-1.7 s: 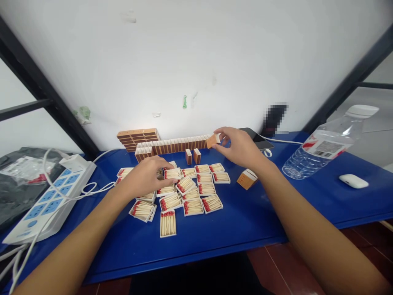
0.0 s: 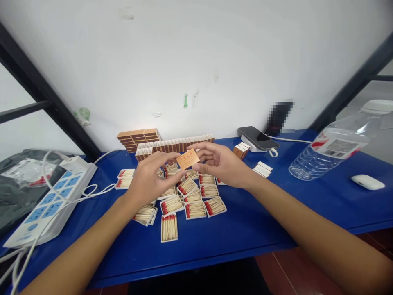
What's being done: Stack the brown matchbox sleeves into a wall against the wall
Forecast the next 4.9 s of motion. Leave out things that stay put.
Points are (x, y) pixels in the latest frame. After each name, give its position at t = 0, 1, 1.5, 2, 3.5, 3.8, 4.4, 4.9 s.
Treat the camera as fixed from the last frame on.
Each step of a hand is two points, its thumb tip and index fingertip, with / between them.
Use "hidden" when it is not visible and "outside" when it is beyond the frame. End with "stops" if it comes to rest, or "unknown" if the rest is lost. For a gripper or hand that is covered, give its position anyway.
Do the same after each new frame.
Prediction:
brown matchbox sleeve: (188, 159) (181, 162) (183, 165) (209, 135) (222, 153) stops
brown matchbox sleeve: (239, 152) (239, 152) (239, 152) hidden (239, 152) (230, 133) (184, 156) (193, 158)
white tray of matches: hidden hidden hidden (150, 164) (154, 173) stops
left hand: (184, 171)/(182, 156) (183, 170)/(181, 156) (186, 177)/(183, 150) (163, 170)/(159, 161) (160, 182)/(160, 160) (162, 167)/(159, 147) (182, 167)/(179, 153) (188, 174)/(184, 153)
right hand: (193, 167)/(189, 150) (188, 173)/(189, 161) (189, 173)/(186, 156) (209, 141)/(213, 131) (242, 156)/(234, 149) (230, 141)/(229, 129) (190, 167)/(191, 151) (196, 169)/(194, 152)

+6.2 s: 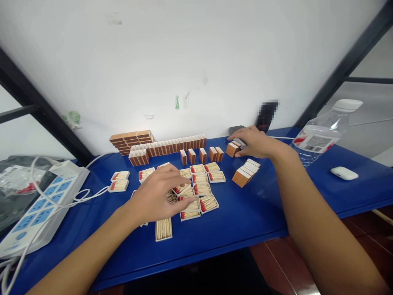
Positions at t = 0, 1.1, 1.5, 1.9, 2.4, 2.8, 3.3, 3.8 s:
brown matchbox sleeve: (232, 148) (177, 160) (181, 163) (183, 168) (188, 161) (224, 137) (228, 137) (230, 150)
white tray of matches: hidden hidden (168, 170) (171, 169) (175, 168) (189, 172) (185, 189) (187, 191)
left hand: (193, 199)/(195, 186) (179, 171)/(175, 158) (183, 175)/(177, 157) (181, 179)/(187, 161) (182, 175)/(178, 162) (189, 182)/(190, 166) (200, 195)/(202, 180) (197, 193)/(204, 190)
right hand: (234, 155)/(226, 142) (185, 171)/(184, 156) (187, 171)/(181, 153) (185, 161)/(180, 170) (192, 169)/(187, 154) (220, 141)/(221, 132) (223, 141)/(223, 132) (227, 155)/(224, 145)

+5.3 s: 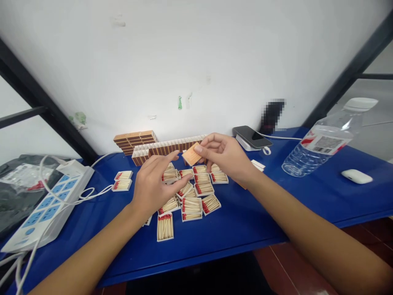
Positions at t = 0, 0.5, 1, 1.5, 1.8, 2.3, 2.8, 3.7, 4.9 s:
brown matchbox sleeve: (193, 154) (186, 158) (206, 140) (220, 128) (227, 128) (239, 145) (235, 152) hidden (232, 154)
brown matchbox sleeve: (259, 164) (259, 164) (259, 164) (259, 164) (259, 164) (259, 164) (259, 164) (227, 160) (188, 161)
white tray of matches: hidden (174, 167) (179, 160) (174, 175) (172, 174) (174, 176) (172, 176) (164, 175) (164, 175)
left hand: (186, 174)/(183, 155) (181, 170)/(181, 156) (181, 169)/(177, 158) (186, 175)/(188, 170) (183, 175)/(184, 169) (183, 176)/(190, 172) (185, 176)/(188, 168) (184, 176)/(185, 161) (183, 173)/(178, 159)
right hand: (196, 147)/(203, 147) (188, 163)/(188, 152) (208, 149)/(205, 136) (219, 135)/(222, 122) (225, 135)/(227, 123) (241, 148)/(236, 141) (238, 157)/(229, 147) (232, 168)/(219, 152) (191, 172)/(190, 154)

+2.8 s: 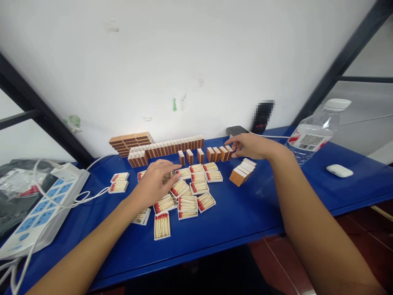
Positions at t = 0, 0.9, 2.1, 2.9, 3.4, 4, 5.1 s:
brown matchbox sleeve: (249, 162) (220, 158) (183, 161) (199, 142) (175, 158) stops
brown matchbox sleeve: (247, 166) (247, 166) (247, 166) (247, 166) (247, 166) (247, 166) (167, 175)
white tray of matches: hidden hidden (170, 167) (178, 189) stops
left hand: (181, 176)/(184, 168) (180, 176)/(181, 161) (178, 173)/(173, 159) (179, 198)/(181, 184) (156, 158)/(154, 165) (160, 162)/(158, 166) (170, 169)/(172, 163)
right hand: (232, 156)/(224, 147) (225, 166)/(212, 152) (186, 171)/(185, 154) (201, 149)/(201, 137) (179, 159)/(175, 155) (239, 163)/(235, 152) (180, 172)/(181, 158)

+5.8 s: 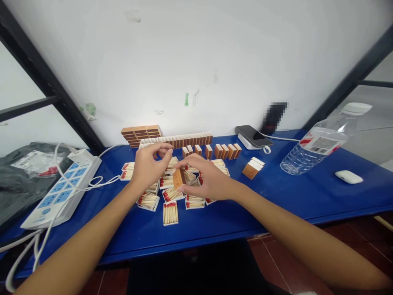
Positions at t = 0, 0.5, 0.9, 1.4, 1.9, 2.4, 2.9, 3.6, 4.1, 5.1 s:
brown matchbox sleeve: (179, 179) (199, 153) (200, 154) (194, 164) (189, 153) (191, 153) (199, 144) (197, 136) (181, 152) (181, 153)
white tray of matches: hidden hidden hidden hidden (181, 155) (178, 156) (145, 149) (129, 165) stops
left hand: (171, 151)/(173, 148) (179, 177)/(167, 185) (178, 184)/(174, 192) (193, 171)/(194, 157) (187, 162)/(183, 150) (187, 163)/(180, 151) (152, 153)/(145, 148) (131, 170)/(129, 163) (137, 151)/(125, 153) (185, 161)/(179, 149)
right hand: (181, 188)/(175, 168) (199, 147)/(198, 156) (197, 149)/(205, 160) (193, 159)/(198, 160) (194, 156)/(198, 153) (195, 161)/(196, 146) (200, 150)/(205, 140) (200, 142)/(199, 131) (184, 154)/(182, 155) (236, 158)/(227, 144)

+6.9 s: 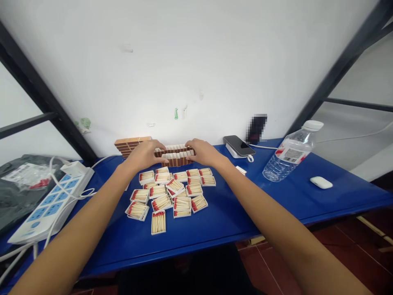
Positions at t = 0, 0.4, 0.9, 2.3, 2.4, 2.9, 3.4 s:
brown matchbox sleeve: (171, 159) (171, 160) (168, 160) (158, 161) stops
brown matchbox sleeve: (175, 159) (175, 160) (171, 160) (162, 160) stops
brown matchbox sleeve: (178, 159) (179, 159) (175, 158) (166, 160) stops
brown matchbox sleeve: (182, 158) (182, 158) (178, 157) (169, 159) stops
brown matchbox sleeve: (185, 157) (185, 157) (182, 156) (173, 159) (173, 158) stops
brown matchbox sleeve: (189, 156) (188, 155) hidden (177, 158) (177, 157) stops
brown matchbox sleeve: (192, 154) (192, 154) hidden (180, 157) stops
brown matchbox sleeve: (168, 159) (167, 160) (164, 161) (155, 161) (154, 161) stops
brown matchbox sleeve: (164, 158) (164, 161) (160, 161) (151, 161) (151, 161) stops
left hand: (168, 161)/(166, 151) (140, 165)/(124, 163) (143, 170)/(128, 172) (153, 166)/(133, 163) stops
right hand: (188, 158)/(185, 148) (180, 163)/(196, 157) (167, 163)/(188, 153) (170, 164)/(184, 161) (170, 164)/(183, 161) (169, 164)/(182, 161) (166, 161)/(180, 162)

